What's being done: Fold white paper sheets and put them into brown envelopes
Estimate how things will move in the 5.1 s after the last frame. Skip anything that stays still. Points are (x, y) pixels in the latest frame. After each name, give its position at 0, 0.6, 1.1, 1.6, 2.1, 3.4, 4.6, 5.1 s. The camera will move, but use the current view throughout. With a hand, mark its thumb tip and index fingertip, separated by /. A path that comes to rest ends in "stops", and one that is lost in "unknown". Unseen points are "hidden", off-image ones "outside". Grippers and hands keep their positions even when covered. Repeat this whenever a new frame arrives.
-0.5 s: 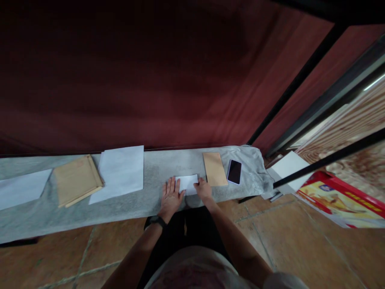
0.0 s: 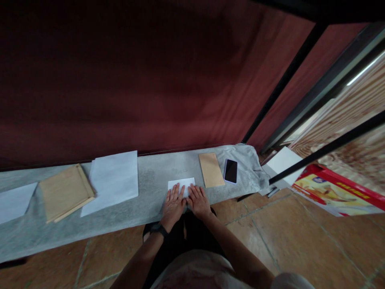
left hand: (183, 199)/(183, 187) (187, 193)/(187, 184) (179, 193)/(179, 183) (180, 192)/(176, 183) (178, 193)/(175, 183) (182, 207)/(182, 194) (180, 194)/(178, 183) (177, 189)/(175, 182)
right hand: (187, 199)/(188, 188) (186, 199)/(189, 187) (185, 188)/(188, 181) (184, 189)/(187, 179) (184, 190)/(186, 179) (192, 206)/(190, 196) (185, 196)/(185, 187) (184, 196)/(186, 185)

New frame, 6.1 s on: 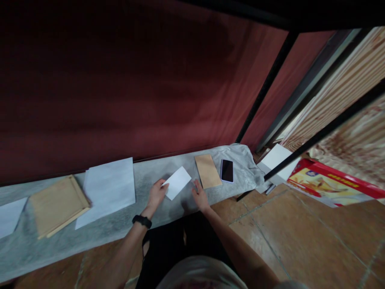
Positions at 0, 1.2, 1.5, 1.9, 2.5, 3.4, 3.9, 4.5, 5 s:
folded white paper sheet: (177, 183) (177, 192) (177, 192) (177, 192) (176, 193) (180, 192) stops
left hand: (167, 184)/(168, 186) (178, 202)/(179, 192) (179, 201)/(178, 190) (177, 201)/(175, 189) (174, 200)/(171, 190) (174, 201)/(173, 191) stops
right hand: (193, 187)/(194, 179) (183, 201)/(182, 191) (183, 196)/(182, 189) (181, 195)/(181, 185) (180, 195)/(182, 184) unknown

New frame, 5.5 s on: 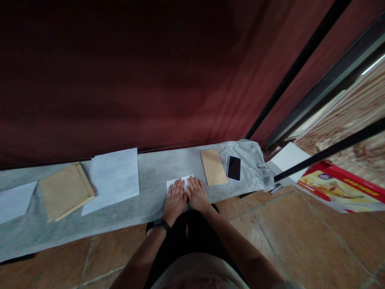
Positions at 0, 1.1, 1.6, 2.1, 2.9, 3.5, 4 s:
left hand: (183, 194)/(184, 183) (175, 180)/(177, 179) (177, 194)/(182, 191) (184, 198)/(184, 186) (183, 203)/(181, 187) (184, 201)/(180, 188) (182, 188)/(179, 178)
right hand: (186, 190)/(187, 180) (189, 189)/(191, 179) (203, 186)/(200, 179) (188, 193)/(190, 182) (181, 194)/(179, 184) (187, 191)/(189, 180) (187, 191)/(189, 180)

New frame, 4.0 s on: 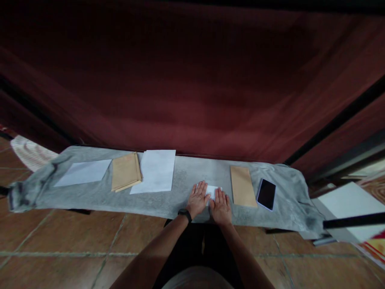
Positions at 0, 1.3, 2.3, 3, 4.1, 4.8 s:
folded white paper sheet: (209, 195) (214, 195) (217, 194) (217, 193) (214, 196) (216, 196)
left hand: (208, 196)/(207, 185) (207, 196)/(205, 185) (203, 203)/(202, 190) (211, 200)/(210, 189) (202, 187)/(203, 187) (202, 202)/(207, 199)
right hand: (212, 201)/(216, 190) (215, 198)/(221, 189) (215, 208)/(220, 197) (217, 205)/(219, 196) (218, 198)/(218, 191) (235, 225)/(228, 218)

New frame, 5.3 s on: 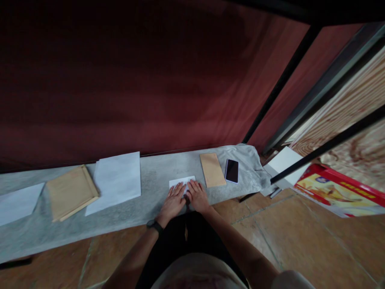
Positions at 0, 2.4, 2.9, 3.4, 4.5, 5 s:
folded white paper sheet: (182, 187) (189, 182) stops
brown paper envelope: (71, 195) (163, 194) (169, 194) (174, 198) (191, 221) (191, 227)
right hand: (190, 194)/(187, 185) (184, 192)/(183, 191) (188, 196)/(187, 198) (194, 196)/(191, 194) unknown

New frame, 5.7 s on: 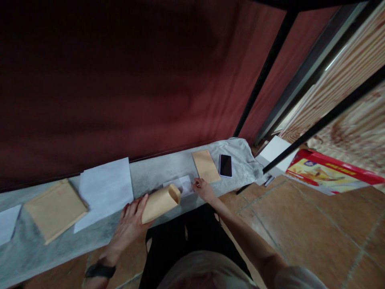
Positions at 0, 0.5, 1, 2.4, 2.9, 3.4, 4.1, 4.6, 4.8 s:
folded white paper sheet: (182, 186) (178, 189) (185, 182) (203, 186) (206, 187) (208, 187) hidden hidden hidden
brown paper envelope: (160, 204) (155, 204) (159, 201) (179, 196) (180, 195) (179, 193) (175, 182) stops
left hand: (149, 217)/(148, 196) (145, 220)/(140, 199) (150, 217)/(144, 195) (169, 210)/(169, 185) (171, 207)/(171, 184) (171, 204)/(168, 184) (185, 201)/(183, 198) (173, 199)/(170, 197) (168, 195)/(167, 191)
right hand: (193, 187)/(191, 185) (188, 188)/(189, 183) (198, 182)/(197, 182) (194, 193)/(194, 188) (193, 193)/(193, 192) (192, 193)/(194, 192) (189, 195)/(190, 192) (188, 194)/(183, 191) (185, 198)/(180, 194)

